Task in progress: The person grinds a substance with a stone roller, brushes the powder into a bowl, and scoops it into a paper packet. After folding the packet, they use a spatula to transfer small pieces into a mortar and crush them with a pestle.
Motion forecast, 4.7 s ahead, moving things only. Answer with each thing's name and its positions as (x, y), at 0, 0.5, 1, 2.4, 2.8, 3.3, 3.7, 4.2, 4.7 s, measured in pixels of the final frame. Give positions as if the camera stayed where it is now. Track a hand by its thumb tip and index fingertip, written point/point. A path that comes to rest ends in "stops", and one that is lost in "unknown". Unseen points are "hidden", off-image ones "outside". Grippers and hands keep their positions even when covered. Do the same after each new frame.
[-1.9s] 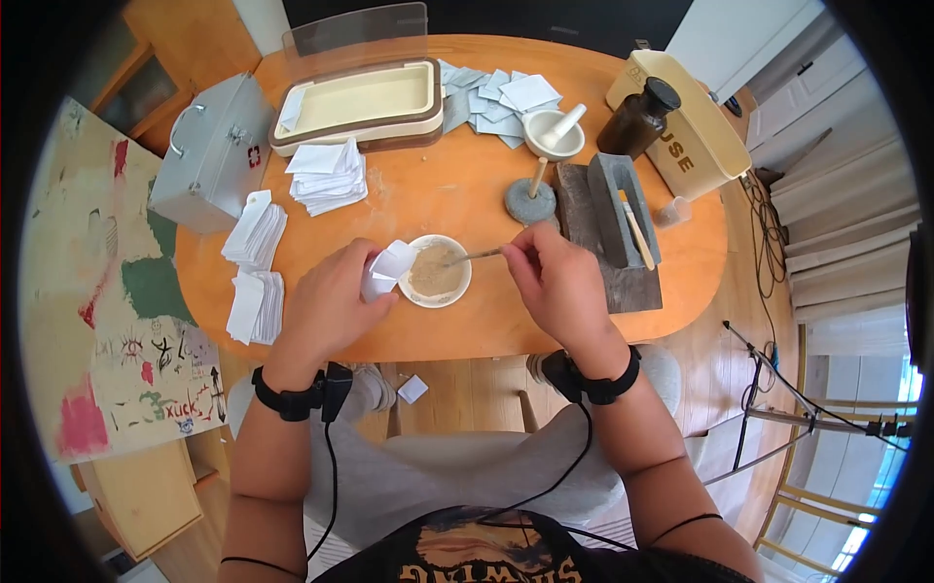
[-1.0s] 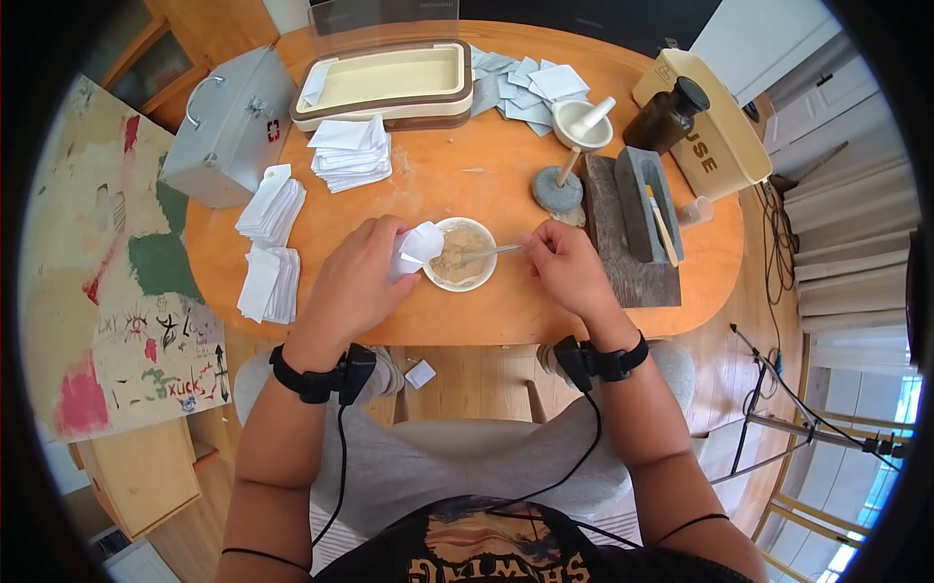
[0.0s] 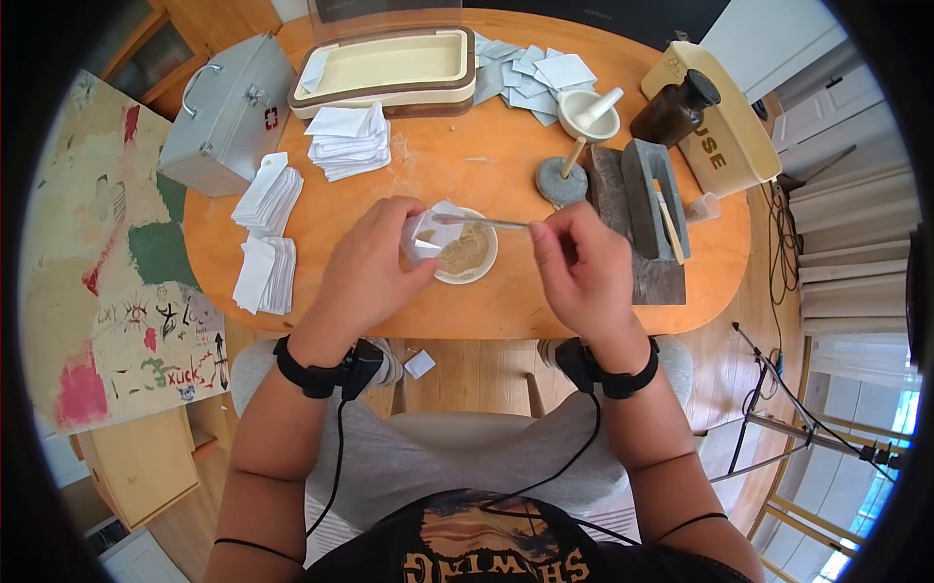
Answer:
metal spatula: (485, 222) (508, 231) (502, 231) (497, 245) (503, 234) (479, 234) (479, 222) (499, 226) (497, 233)
white paper packet: (432, 232) (401, 216) (404, 223) (415, 230) (415, 234) (429, 236) (426, 232) (418, 235) (416, 235)
left hand: (429, 260)/(415, 212) (399, 246)/(384, 201) (402, 253)/(386, 210) (417, 259)/(398, 218) (416, 263)/(402, 222) (425, 267)/(416, 220) (425, 264)/(412, 210) (422, 265)/(401, 218) (418, 266)/(396, 221)

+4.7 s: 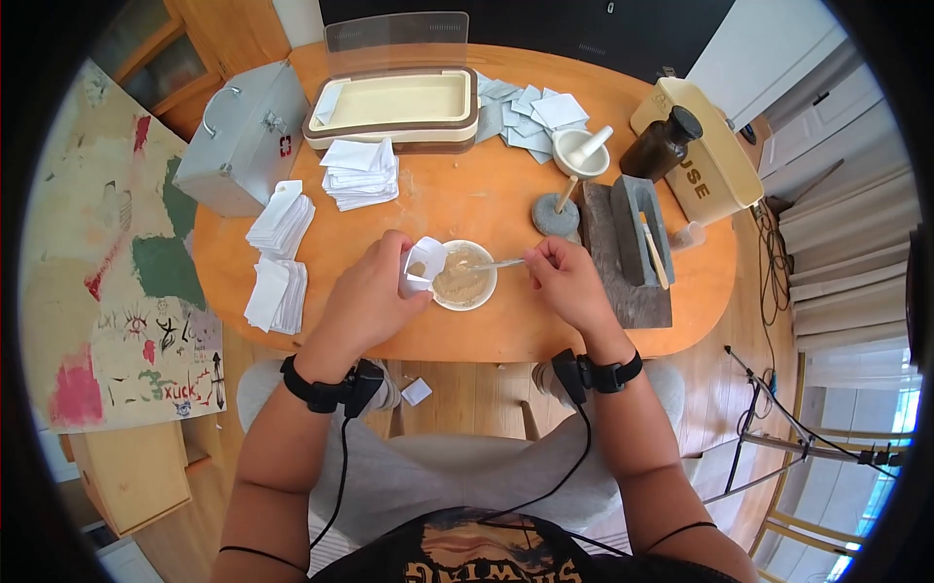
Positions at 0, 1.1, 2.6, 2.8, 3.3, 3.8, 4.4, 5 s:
metal spatula: (496, 264) (490, 253) (500, 272) (492, 275) (507, 256) (488, 252) (510, 246) (488, 277)
white paper packet: (423, 264) (430, 266) (427, 259) (423, 257) (420, 258) (434, 262) (403, 226) (428, 238)
left hand: (424, 293)/(405, 250) (427, 295)/(409, 250) (431, 287)/(412, 236) (426, 287)/(406, 236) (423, 288)/(401, 239) (430, 289)/(413, 243) (428, 261)/(393, 217) (455, 272)/(415, 223)
right hand: (523, 252)/(529, 268) (532, 241)/(537, 263) (531, 258)/(544, 269) (517, 262)/(528, 276) (535, 245)/(538, 263) (528, 240)/(532, 259) (552, 239)/(560, 254) (517, 262)/(533, 254)

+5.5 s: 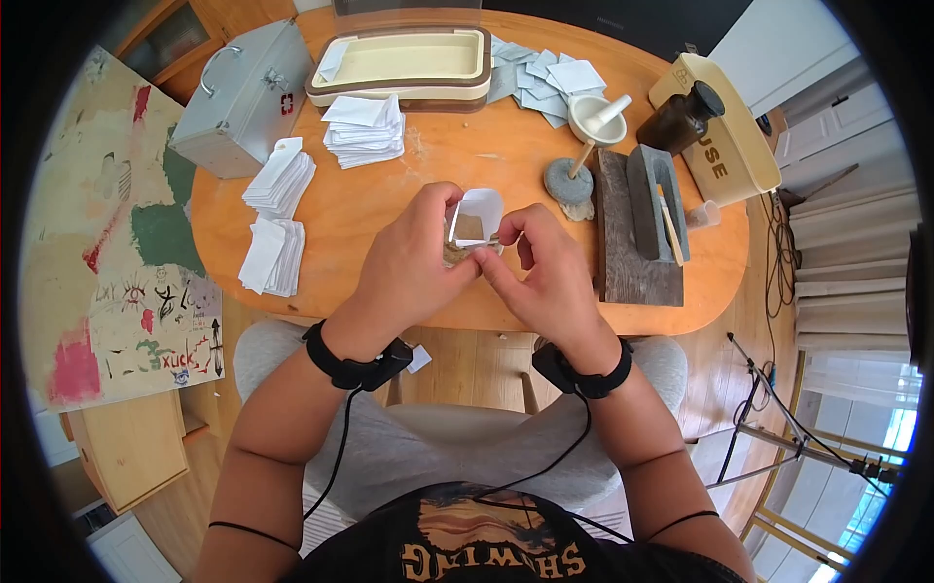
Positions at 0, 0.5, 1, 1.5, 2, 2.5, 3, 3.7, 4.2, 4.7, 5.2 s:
white paper packet: (474, 219) (482, 219) (478, 255) (495, 269) (491, 272) (468, 225) (495, 235) (491, 233) (493, 249) stops
left hand: (482, 249)/(455, 193) (467, 227)/(455, 200) (459, 226)/(457, 219) (455, 243)/(470, 239) (472, 250)/(469, 247) (444, 210)/(439, 213) (477, 214)/(472, 210) (462, 226)/(459, 221) (450, 231)/(470, 225) (468, 241)/(482, 219) (451, 229)/(471, 222)
right hand: (481, 253)/(503, 235) (503, 236)/(514, 235) (508, 234)/(508, 230) (521, 236)/(515, 230) (500, 242)/(501, 239) (512, 230)/(514, 221) (508, 236)/(506, 235) (513, 226)/(509, 224) (528, 231)/(507, 219) (516, 227)/(501, 216) (521, 233)/(503, 223)

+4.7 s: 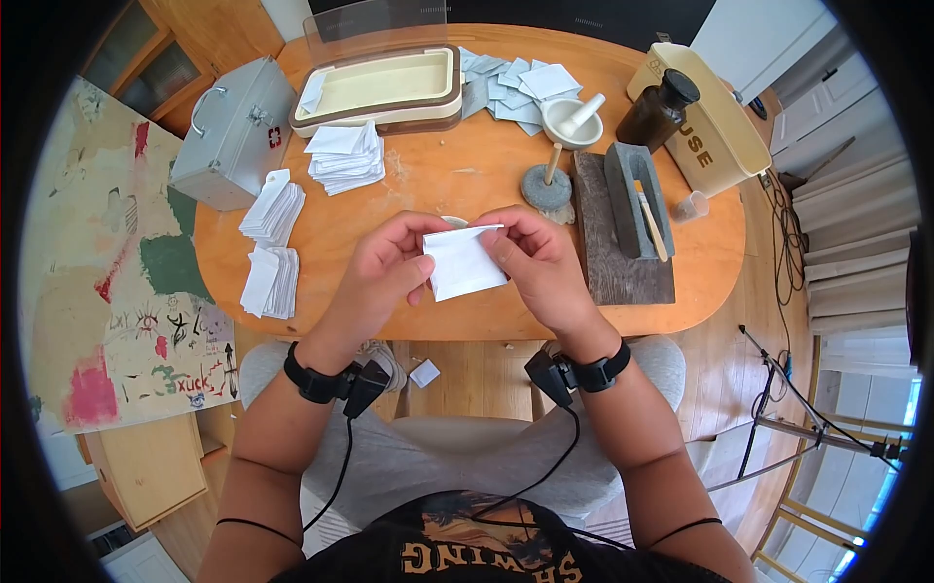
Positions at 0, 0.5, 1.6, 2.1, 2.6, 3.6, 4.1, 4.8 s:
white paper packet: (464, 262) (459, 266) (439, 243) (444, 246) (449, 246) (449, 240) (445, 244) (455, 241)
left hand: (433, 257)/(447, 234) (418, 246)/(437, 238) (429, 234)/(445, 232) (427, 228)/(449, 233) (423, 226)/(441, 236) (432, 233)/(458, 223) stops
right hand: (482, 239)/(467, 229) (485, 245)/(466, 236) (474, 253)/(462, 231) (482, 245)/(465, 232) (463, 253)/(459, 235) (469, 251)/(473, 227) (468, 256)/(462, 230) (470, 244)/(476, 243)

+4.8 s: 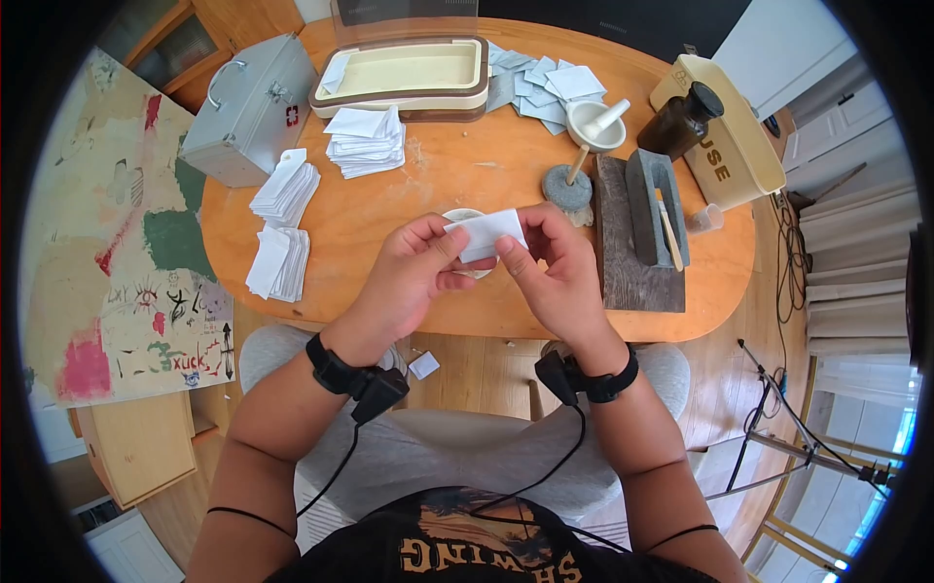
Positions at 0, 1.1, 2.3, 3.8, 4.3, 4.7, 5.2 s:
white paper packet: (487, 235) (460, 231) (337, 76) (354, 73) stops
left hand: (454, 226)/(467, 232) (435, 214)/(431, 215) (330, 76)/(316, 81) (264, 195)/(248, 198) (295, 178)/(264, 190) (294, 183)/(267, 186) (285, 179)/(257, 170)
right hand: (495, 239)/(501, 238) (496, 245)/(499, 244) (519, 253)/(520, 255) (507, 255)/(501, 237) (500, 259)/(495, 246) unknown

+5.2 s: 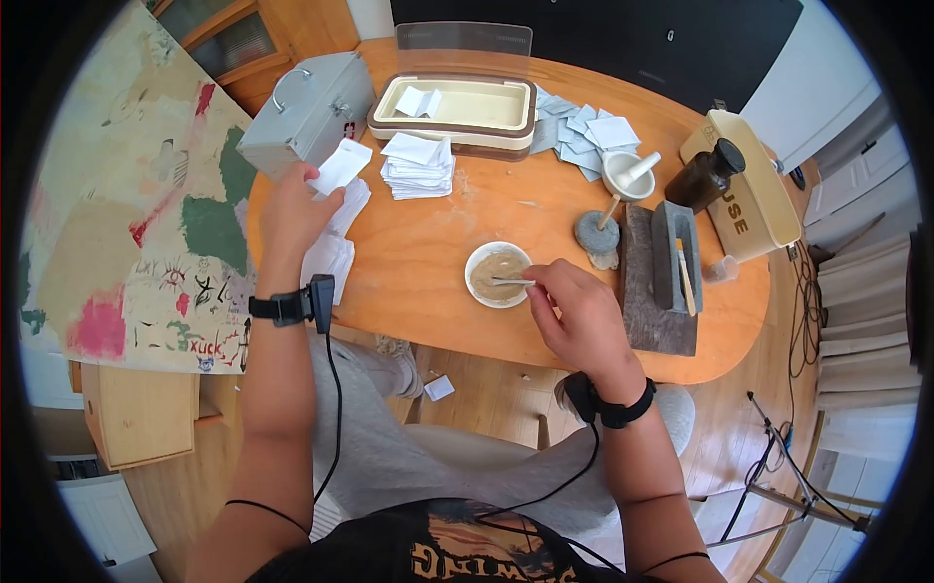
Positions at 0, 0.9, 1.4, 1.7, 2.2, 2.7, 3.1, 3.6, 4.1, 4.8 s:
metal spatula: (514, 281) (514, 281) (519, 281) (522, 281) (527, 281) (519, 281) (532, 282) (523, 290) (538, 275) (528, 256)
white paper packet: (340, 166) (536, 247) (524, 257) (528, 262) (473, 217) (467, 232) (467, 234) (465, 236) (466, 240) (492, 255)
left hand: (341, 191)/(314, 177) (516, 287)/(515, 220) (524, 293)/(525, 221) (523, 296)/(528, 227) (473, 252)/(467, 189) (458, 264)/(461, 204) (459, 267)/(463, 206) (456, 267)/(461, 209) (457, 270)/(463, 212) (479, 283)/(489, 228)
right hand: (534, 291)/(531, 278) (560, 263)/(561, 273) (546, 270)/(551, 276) (547, 266)/(552, 265) (561, 267)/(577, 262) (544, 275)/(559, 286) (560, 281)/(577, 287) (545, 285)/(558, 297) (562, 271)/(567, 289) (557, 260)/(568, 273)

